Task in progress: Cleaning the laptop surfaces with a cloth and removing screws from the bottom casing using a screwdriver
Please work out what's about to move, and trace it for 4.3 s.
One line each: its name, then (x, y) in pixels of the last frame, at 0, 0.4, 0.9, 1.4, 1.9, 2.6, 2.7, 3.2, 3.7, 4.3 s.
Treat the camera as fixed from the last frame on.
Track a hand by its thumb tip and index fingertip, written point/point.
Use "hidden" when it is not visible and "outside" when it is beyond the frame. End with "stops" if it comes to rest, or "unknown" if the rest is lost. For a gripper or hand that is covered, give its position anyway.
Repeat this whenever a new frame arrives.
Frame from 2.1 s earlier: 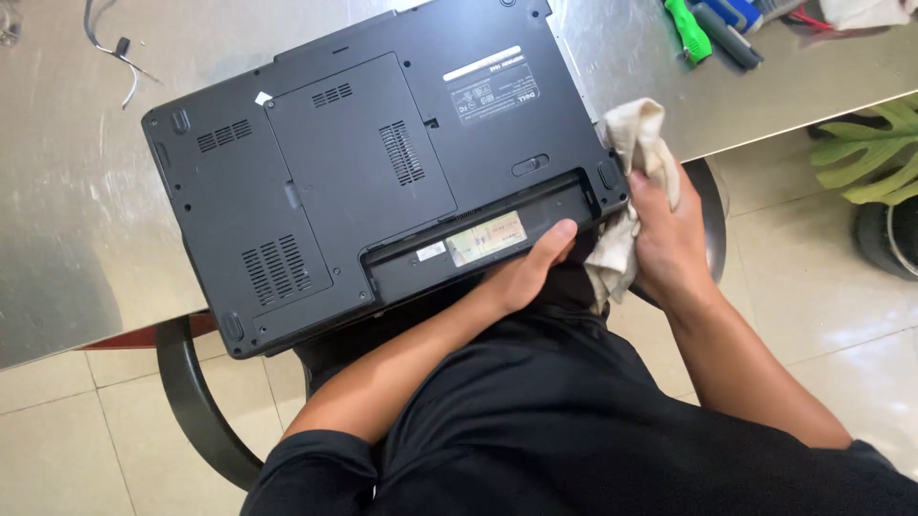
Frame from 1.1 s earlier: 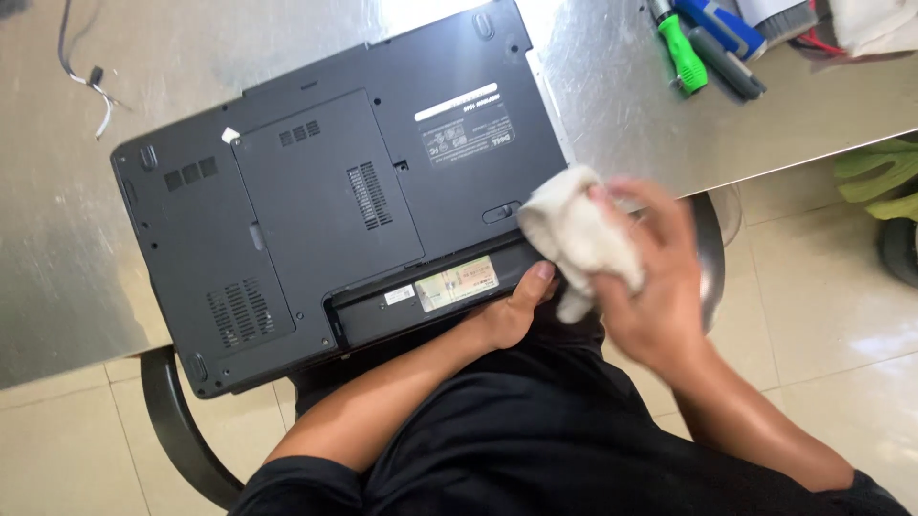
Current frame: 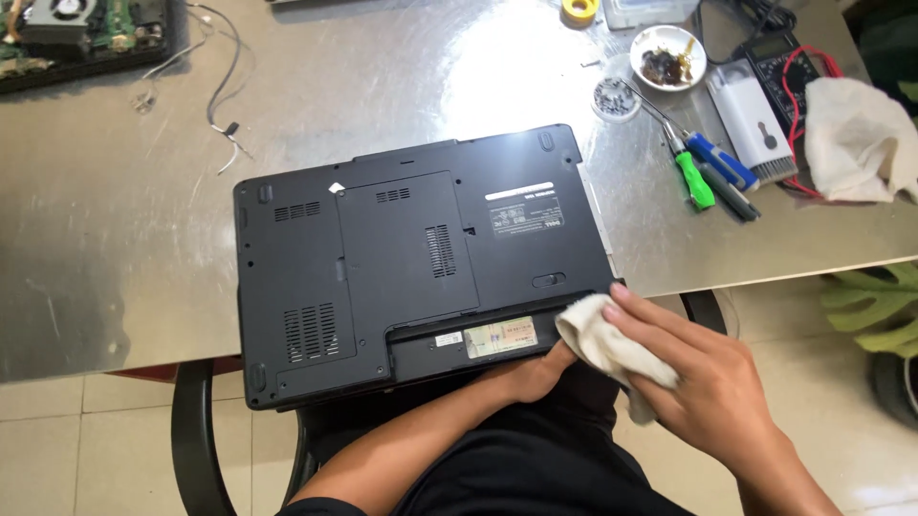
stained beige cloth: (614, 348) (743, 374) (486, 300) (394, 349) (335, 220) (347, 129) (361, 115) (406, 166) (593, 205) (687, 255)
left hand: (578, 335)/(598, 323) (506, 371)/(527, 365) (430, 427)/(415, 339) (314, 400)/(261, 326) (180, 253)/(164, 199) outside outside (353, 54)/outside (525, 136)/(448, 66) (672, 249)/(680, 220)
right hand: (622, 360)/(607, 314) (791, 366)/(729, 361) (509, 344)/(497, 240) (388, 346)/(342, 313) (427, 159)/(416, 149) outside outside (525, 41)/outside (661, 149)/(683, 54) (768, 283)/(765, 220)

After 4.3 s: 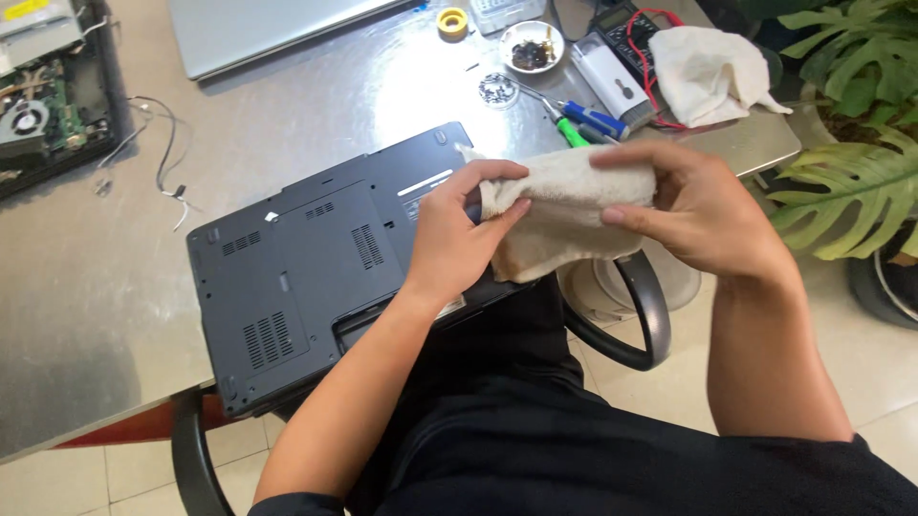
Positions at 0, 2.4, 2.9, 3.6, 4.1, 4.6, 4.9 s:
stained beige cloth: (567, 208) (703, 126) (663, 147) stops
white cloth: (710, 75) (755, 139) (751, 103) (751, 103) hidden hidden hidden
grey and white cleaning brush kit: (610, 79) hidden (407, 64) (419, 33) stops
right hand: (606, 210)/(596, 162) (752, 133)/(738, 132) (599, 111)/(606, 105) (558, 52)/(560, 23) (471, 39)/(482, 15) (470, 39)/(478, 29) (495, 22)/(485, 22)

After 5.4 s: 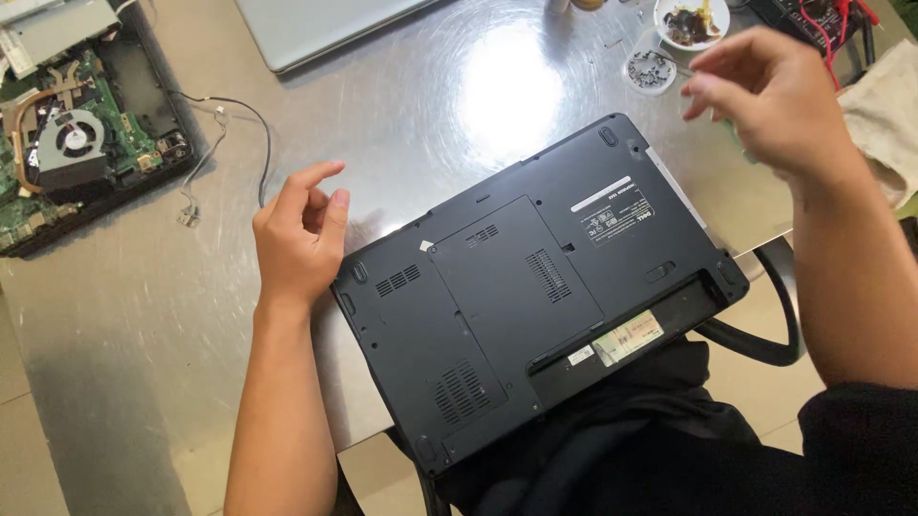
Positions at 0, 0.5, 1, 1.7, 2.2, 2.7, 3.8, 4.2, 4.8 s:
black Dell laptop: (534, 287) (539, 274) (543, 272) (529, 284) (522, 263) (541, 210) (500, 226) (488, 235) (494, 241)
left hand: (340, 193)/(342, 171) (250, 249)/(235, 225) (442, 488)/(443, 419) (582, 369)/(574, 343) (430, 343)/(406, 327) (451, 91)/(442, 105) (491, 119)/(477, 135) (490, 126)/(496, 113) (535, 133)/(536, 97)
right hand: (685, 85)/(695, 70) (700, 201)/(685, 181) (695, 189)/(685, 160) (490, 212)/(500, 183) (591, 169)/(592, 161) (664, 343)/(626, 298) (611, 369)/(572, 348) (610, 387)/(595, 373) (754, 103)/(762, 81)

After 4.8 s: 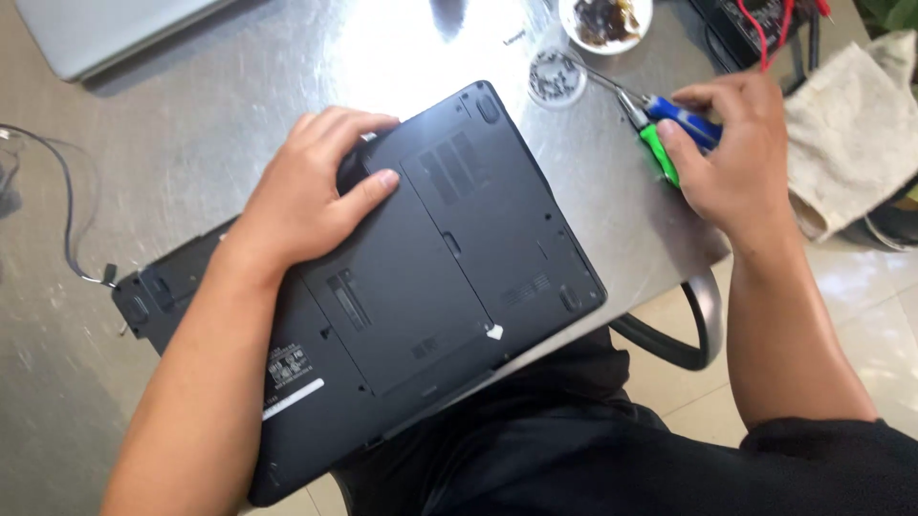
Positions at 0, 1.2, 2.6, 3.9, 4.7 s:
blue-handled screwdriver: (686, 120) (692, 118) (707, 101) (784, 90) outside
left hand: (393, 178)/(396, 128) (551, 74)/(559, 28) (558, 26)/(563, 36) outside (459, 16)/(451, 6)
right hand: (667, 126)/(677, 98) (674, 108)/(673, 90) (714, 85)/(701, 96) (744, 82)/(751, 90) outside

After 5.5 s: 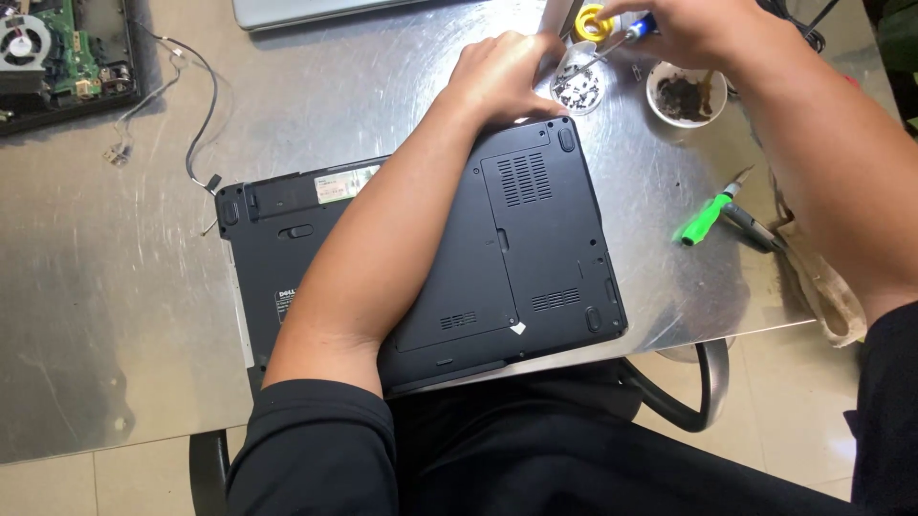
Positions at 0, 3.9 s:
black Dell laptop: (423, 258) (440, 244)
left hand: (566, 116)/(555, 60) (474, 91)/(484, 120)
right hand: (625, 50)/(601, 24) (572, 93)/(580, 115)

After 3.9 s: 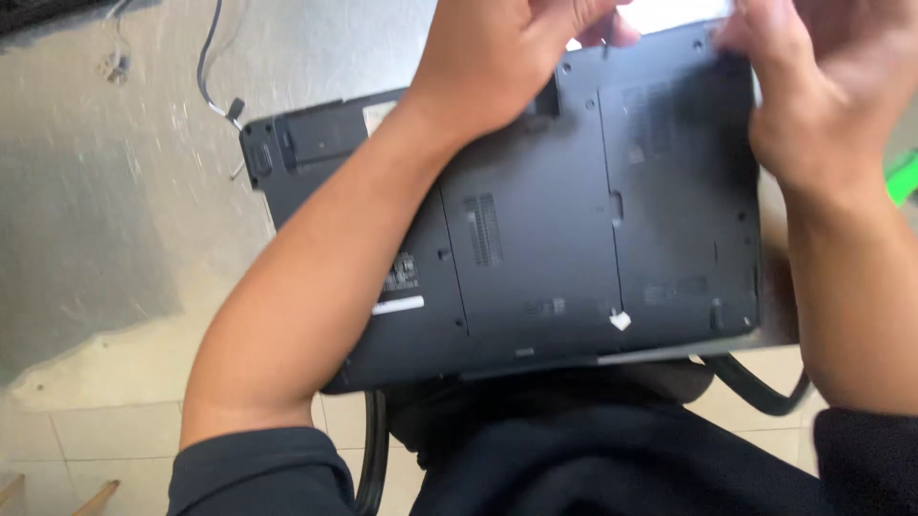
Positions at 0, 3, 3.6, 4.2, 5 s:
black Dell laptop: (516, 215) (499, 188) stops
left hand: outside/(613, 36) (640, 57)/(610, 41) (634, 60)/(649, 19) (620, 64)/(629, 59) (632, 64)/(618, 58)
right hand: outside/(753, 21) outside unknown

